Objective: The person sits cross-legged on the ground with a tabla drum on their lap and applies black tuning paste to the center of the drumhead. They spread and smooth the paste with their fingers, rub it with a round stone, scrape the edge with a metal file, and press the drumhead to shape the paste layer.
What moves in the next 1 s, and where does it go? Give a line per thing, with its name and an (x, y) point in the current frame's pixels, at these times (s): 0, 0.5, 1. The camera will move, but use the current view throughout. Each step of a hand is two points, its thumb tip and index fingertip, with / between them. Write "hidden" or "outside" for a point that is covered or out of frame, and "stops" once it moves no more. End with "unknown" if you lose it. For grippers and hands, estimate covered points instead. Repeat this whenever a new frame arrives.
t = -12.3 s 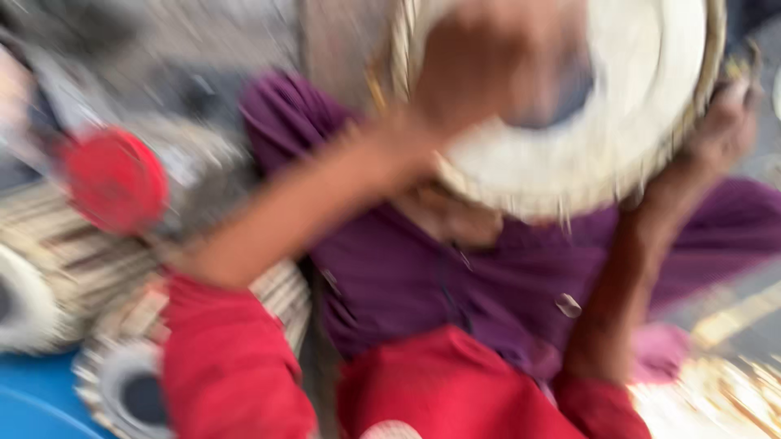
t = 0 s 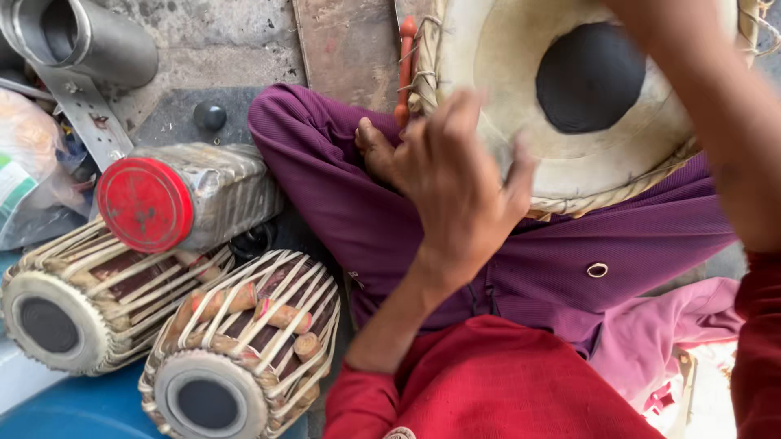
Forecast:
left hand: (520, 132)/(466, 100) (561, 49)/(533, 43) (667, 85)/(681, 63)

